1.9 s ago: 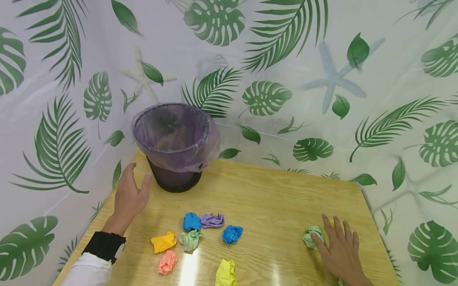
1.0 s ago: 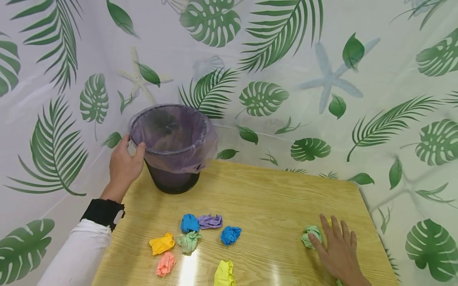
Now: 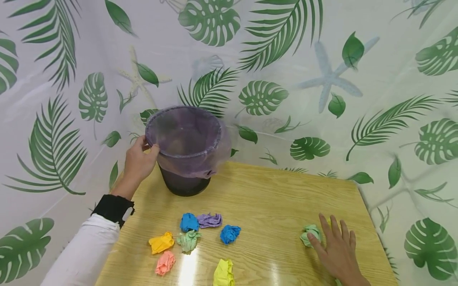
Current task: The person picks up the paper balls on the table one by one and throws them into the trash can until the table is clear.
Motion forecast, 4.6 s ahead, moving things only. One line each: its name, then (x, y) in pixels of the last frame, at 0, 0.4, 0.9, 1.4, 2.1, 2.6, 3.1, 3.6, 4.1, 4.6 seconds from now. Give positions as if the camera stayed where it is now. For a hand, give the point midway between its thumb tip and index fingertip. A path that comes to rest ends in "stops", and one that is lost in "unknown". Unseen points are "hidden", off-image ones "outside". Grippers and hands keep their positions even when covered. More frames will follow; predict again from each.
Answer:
black trash can with purple liner: (185, 151) (197, 152) (215, 156) (232, 157) (256, 159) (261, 161) stops
left hand: (167, 140) (179, 142) (198, 143) (215, 144) (238, 150) (243, 151) (232, 168) (209, 181) (193, 186) (191, 188)
right hand: (314, 216) (314, 216) (313, 216) (312, 217) (312, 217) (312, 217) (312, 217) (311, 218) (305, 224) (303, 230)

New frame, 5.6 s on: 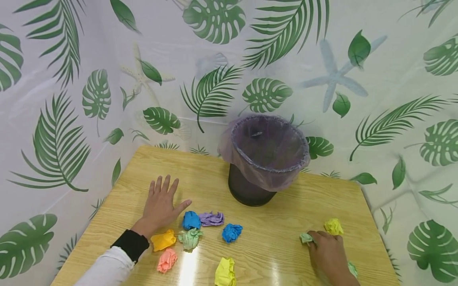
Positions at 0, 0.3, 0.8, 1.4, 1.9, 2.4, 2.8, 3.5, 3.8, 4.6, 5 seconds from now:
light green paper ball: (308, 238) (311, 229) (321, 199) (311, 163) (295, 147) (283, 151) (277, 156) hidden hidden hidden hidden
right hand: (308, 231) (310, 223) (319, 193) (311, 159) (295, 145) (284, 149) (281, 152) (284, 150) (294, 150) (324, 176) (330, 197)

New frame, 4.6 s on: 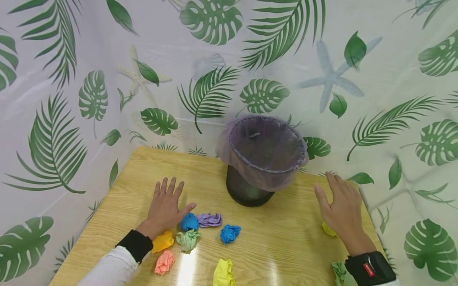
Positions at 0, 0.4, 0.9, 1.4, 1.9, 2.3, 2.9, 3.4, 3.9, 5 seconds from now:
yellow paper ball: (329, 229) (329, 229) (329, 229) (329, 227) (323, 230) (324, 221) (327, 184) (318, 154) (295, 147) hidden
right hand: (321, 176) (328, 197) (325, 212) (321, 220) (320, 224) (320, 213) (321, 179) (313, 150) (291, 143) (277, 149)

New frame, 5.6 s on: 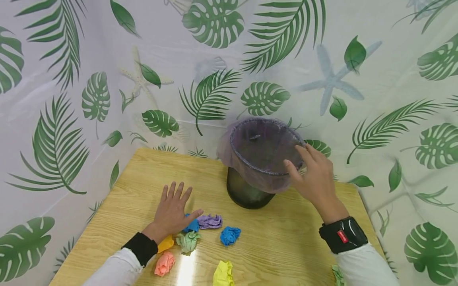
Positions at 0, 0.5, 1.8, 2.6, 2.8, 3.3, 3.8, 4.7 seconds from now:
blue paper ball: (191, 225) (191, 225) (191, 223) (191, 225) (194, 218) (206, 189) (224, 163) (257, 149)
right hand: (294, 154) (312, 170) (317, 212) stops

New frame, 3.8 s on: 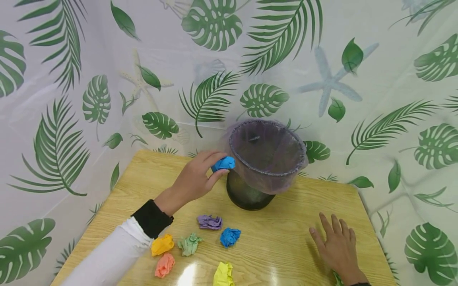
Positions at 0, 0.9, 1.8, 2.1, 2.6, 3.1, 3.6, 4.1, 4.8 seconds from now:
blue paper ball: (223, 164) (256, 150) hidden hidden hidden hidden hidden hidden hidden
left hand: (234, 163) (265, 148) (267, 153) (261, 155) (242, 160) (229, 180) (226, 206) (226, 217) (225, 219)

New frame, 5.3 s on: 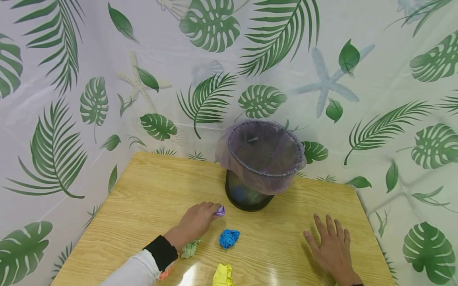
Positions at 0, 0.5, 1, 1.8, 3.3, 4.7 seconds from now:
purple paper ball: (219, 211) (226, 196) (236, 175) (258, 149) hidden hidden
left hand: (228, 206) (233, 193) (242, 174) (260, 150) (266, 154) (215, 176)

